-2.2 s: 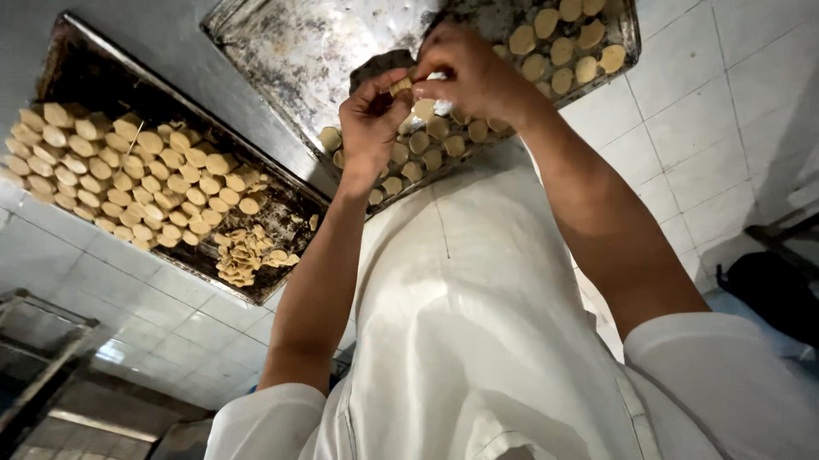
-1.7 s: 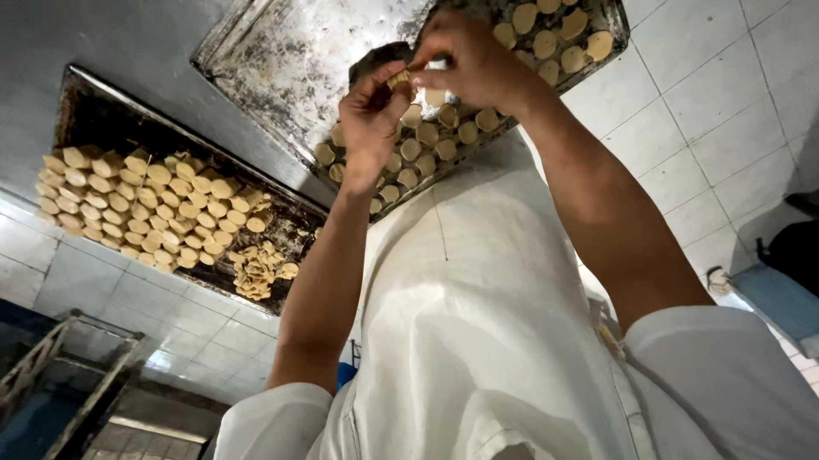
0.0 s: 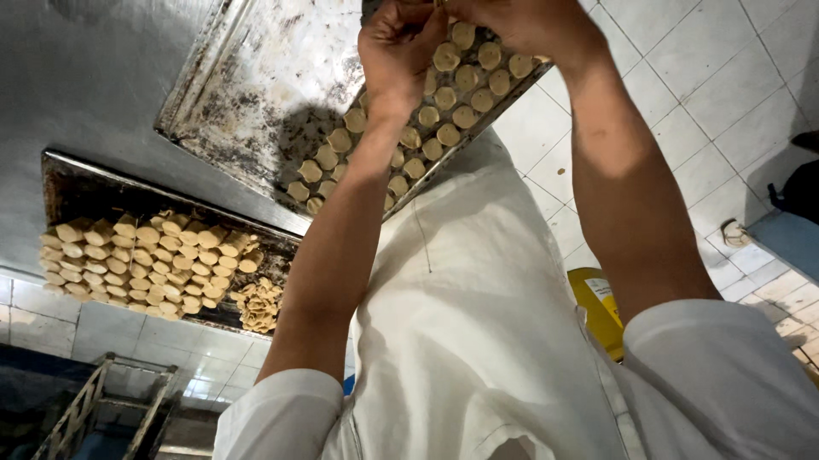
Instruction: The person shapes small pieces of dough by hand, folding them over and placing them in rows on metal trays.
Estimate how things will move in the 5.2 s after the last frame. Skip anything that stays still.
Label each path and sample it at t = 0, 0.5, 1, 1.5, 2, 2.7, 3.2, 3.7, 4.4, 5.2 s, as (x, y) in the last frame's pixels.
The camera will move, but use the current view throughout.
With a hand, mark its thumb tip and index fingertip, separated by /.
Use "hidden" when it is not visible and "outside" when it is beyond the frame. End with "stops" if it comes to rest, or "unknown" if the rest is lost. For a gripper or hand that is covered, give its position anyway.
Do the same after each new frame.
stack of dough slices: (250, 262) (250, 262) (248, 249) (246, 236) (244, 223) (258, 168) (263, 156) (263, 144) (275, 133) (306, 112)
round dough slice: hidden hidden hidden hidden hidden hidden hidden (353, 88) (350, 123) hidden
round dough slice: hidden hidden hidden hidden hidden hidden hidden hidden (348, 83) (373, 104)
left hand: (439, 12)/(438, 12) (427, 3)/(428, 11) (435, 16)/(435, 7) (294, 206)/(274, 196) (317, 184)/(295, 174) (328, 135)/(314, 120) (331, 127)/(318, 112) (330, 118)/(317, 102) (334, 114)/(322, 97) (350, 100)/(339, 83)

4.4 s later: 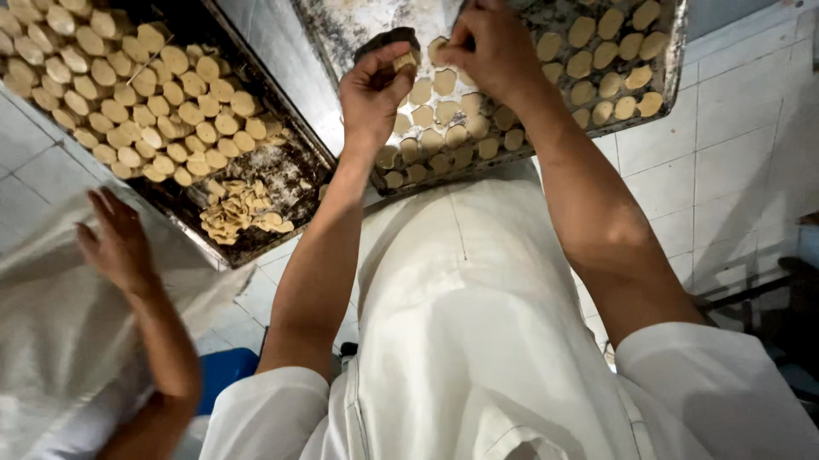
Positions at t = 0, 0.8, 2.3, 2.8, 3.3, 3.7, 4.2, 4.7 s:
stack of dough slices: (404, 61) (449, 59) hidden (242, 139) (234, 117) (249, 84) (267, 71) hidden
round dough slice: (439, 51) (453, 84) hidden hidden hidden hidden hidden hidden
round dough slice: hidden hidden hidden hidden hidden (346, 43) (373, 75) (373, 75)
round dough slice: hidden hidden hidden hidden hidden hidden (354, 46) (390, 70)
left hand: (411, 72)/(408, 49) (434, 68)/(432, 46) (470, 39)/(460, 46) (314, 105)/(313, 110) (311, 88)/(304, 89) (311, 67)/(313, 65) (334, 61)/(335, 55) (305, 90)/(307, 74)
right hand: (432, 58)/(450, 50) (461, 51)/(473, 45) (554, 4)/outside outside (309, 79)/(315, 75) (346, 28)/(361, 26) (360, 42)/(384, 37) (370, 40)/(384, 36)

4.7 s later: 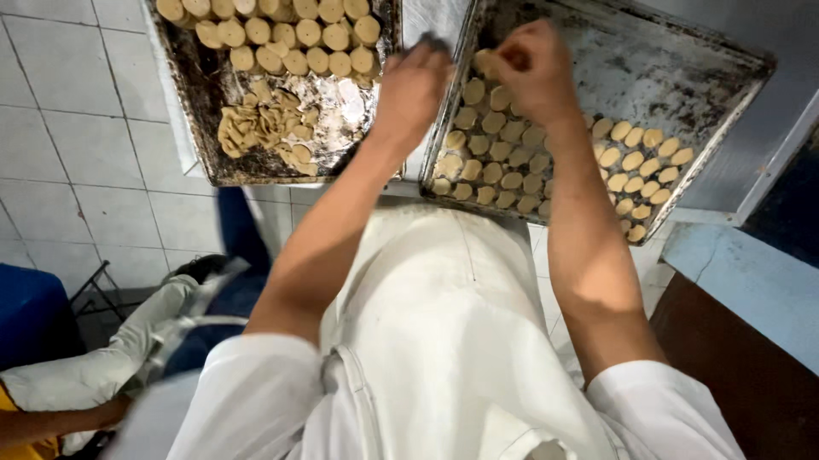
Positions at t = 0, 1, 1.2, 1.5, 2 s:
stack of dough slices: (362, 61) (367, 37) (495, 59) (497, 56) (522, 63)
left hand: (434, 69)/(446, 57) (361, 53)/(351, 20) (480, 74)/(482, 44) (476, 73)/(476, 48) (485, 76)/(488, 52)
right hand: (496, 60)/(506, 64) (517, 54)/(525, 53) (502, 73)/(507, 70) (515, 66)/(520, 72) (505, 75)/(518, 71)

